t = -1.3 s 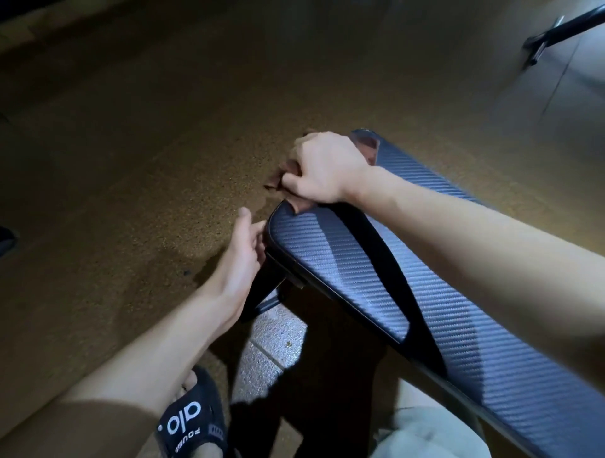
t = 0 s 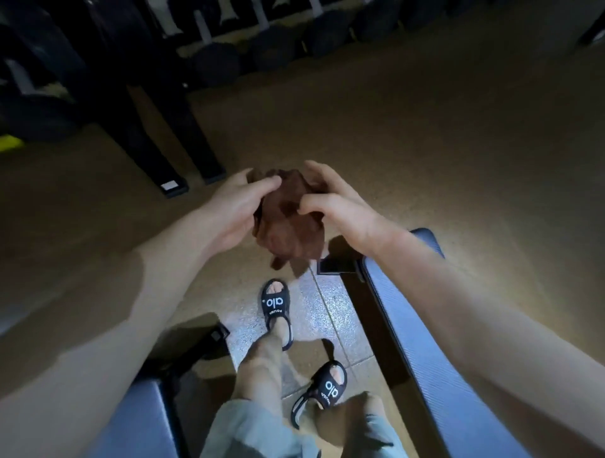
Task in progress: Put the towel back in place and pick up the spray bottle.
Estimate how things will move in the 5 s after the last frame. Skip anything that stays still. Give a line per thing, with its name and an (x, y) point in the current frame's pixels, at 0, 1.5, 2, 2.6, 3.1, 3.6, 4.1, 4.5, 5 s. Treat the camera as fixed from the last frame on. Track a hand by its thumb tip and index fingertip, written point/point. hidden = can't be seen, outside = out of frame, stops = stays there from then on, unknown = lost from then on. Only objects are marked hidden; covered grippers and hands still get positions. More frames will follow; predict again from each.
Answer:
brown towel: (289, 217) outside outside outside outside hidden hidden hidden outside
left hand: (282, 181)/(284, 182) outside outside outside unknown
right hand: (295, 208)/(300, 167) outside outside outside unknown

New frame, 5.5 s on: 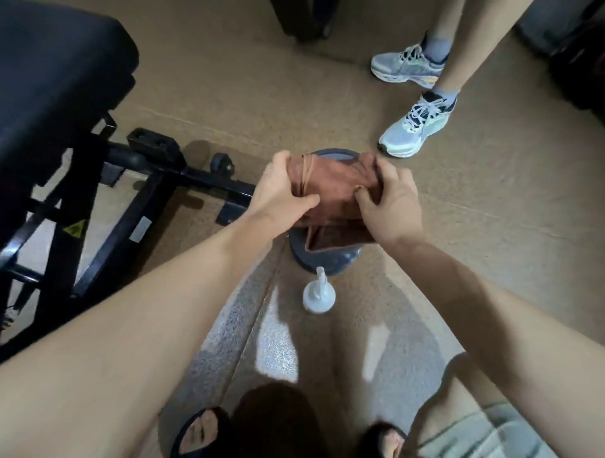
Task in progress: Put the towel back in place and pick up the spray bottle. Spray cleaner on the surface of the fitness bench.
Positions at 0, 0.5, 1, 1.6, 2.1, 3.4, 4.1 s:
white spray bottle with teal label: (320, 294) (314, 285) (276, 296) (97, 265) (66, 248) (59, 309) (14, 382)
left hand: (317, 197)/(287, 154) (242, 256)/(218, 225) (217, 311)/(182, 251) (79, 292)/(82, 236) outside outside outside
right hand: (364, 189)/(379, 164) (295, 308)/(313, 261) (272, 278)/(258, 258) outside outside outside outside

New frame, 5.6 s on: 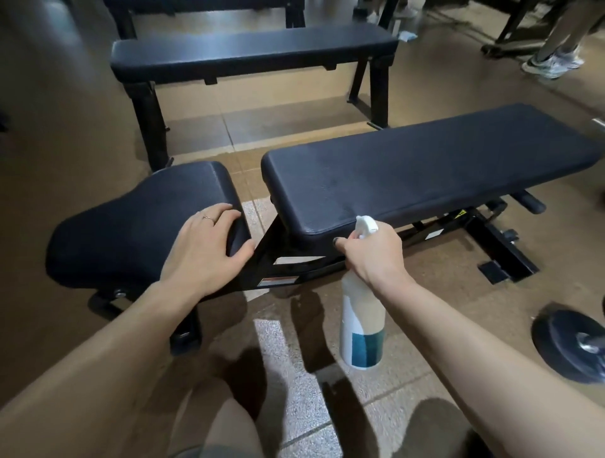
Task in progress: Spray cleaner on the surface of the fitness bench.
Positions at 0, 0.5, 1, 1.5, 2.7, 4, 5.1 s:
white spray bottle with teal label: (363, 307) (332, 331) (240, 354) (192, 351) outside outside (124, 73)
left hand: (252, 238)/(239, 212) (244, 235)/(233, 218) (116, 234)/(103, 225) (94, 233)/(63, 221) outside outside (107, 45)/(113, 49)
right hand: (339, 240)/(350, 246) (303, 262)/(314, 267) (191, 291)/(207, 281) (147, 284)/(160, 279) outside outside (130, 64)/(125, 54)

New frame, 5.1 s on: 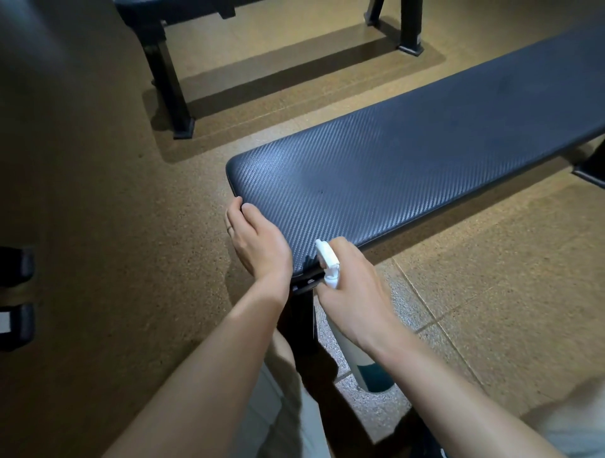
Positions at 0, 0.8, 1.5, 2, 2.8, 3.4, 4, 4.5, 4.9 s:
white spray bottle with teal label: (352, 335) (406, 322) (501, 290) (550, 256) outside outside outside outside outside
left hand: (242, 208)/(239, 196) (281, 202)/(241, 187) (404, 230)/(410, 204) (394, 246)/(398, 211) (525, 173)/(530, 145) (581, 141)/(597, 115) outside outside outside
right hand: (330, 277)/(333, 272) (398, 259)/(403, 247) (487, 233)/(494, 215) (528, 206)/(530, 190) (592, 159)/(598, 144) outside outside outside outside

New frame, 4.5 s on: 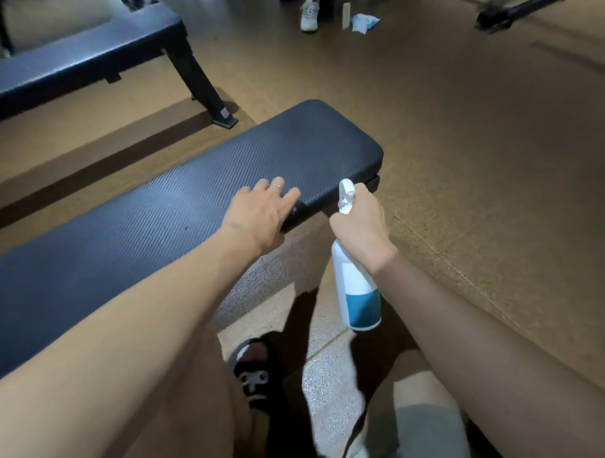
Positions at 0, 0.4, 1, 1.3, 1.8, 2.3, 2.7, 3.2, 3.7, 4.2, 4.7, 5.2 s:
white spray bottle with teal label: (354, 270) (380, 229) outside outside outside outside outside outside (200, 22) (188, 24) (166, 30) (133, 30)
left hand: (283, 229)/(286, 195) (319, 192)/(330, 173) outside outside outside outside outside outside/(104, 4) (125, 46)/(108, 59) (126, 46)/(107, 53) (123, 43)/(107, 56) (58, 61)/(57, 70)
right hand: (339, 218)/(341, 205) (363, 188)/(363, 171) outside outside outside outside outside outside (183, 21)/(179, 12) (170, 22)/(165, 12) (146, 26)/(140, 15) (107, 26)/(99, 19)

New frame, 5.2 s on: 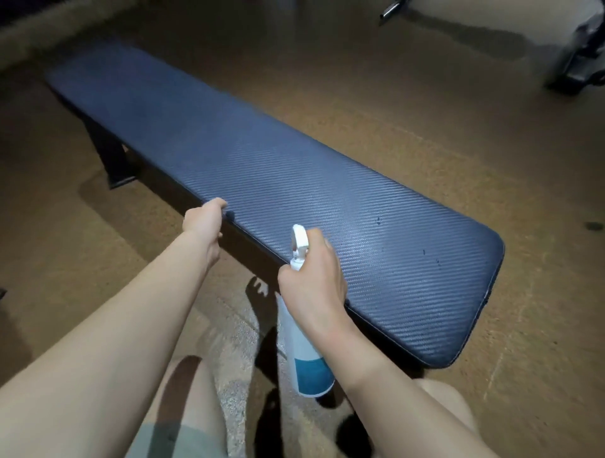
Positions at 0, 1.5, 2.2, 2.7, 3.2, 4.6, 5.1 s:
white spray bottle with teal label: (303, 330) (99, 194) (72, 143) (43, 131) (16, 120) hidden hidden
left hand: (224, 201)/(218, 204) (124, 139)/(123, 139) (70, 91)/(75, 100) (47, 83)/(65, 95) (27, 74)/(61, 95) unknown
right hand: (293, 265)/(294, 248) (106, 150)/(103, 135) (70, 109)/(65, 96) (41, 96)/(39, 87) (23, 86)/(19, 76) unknown

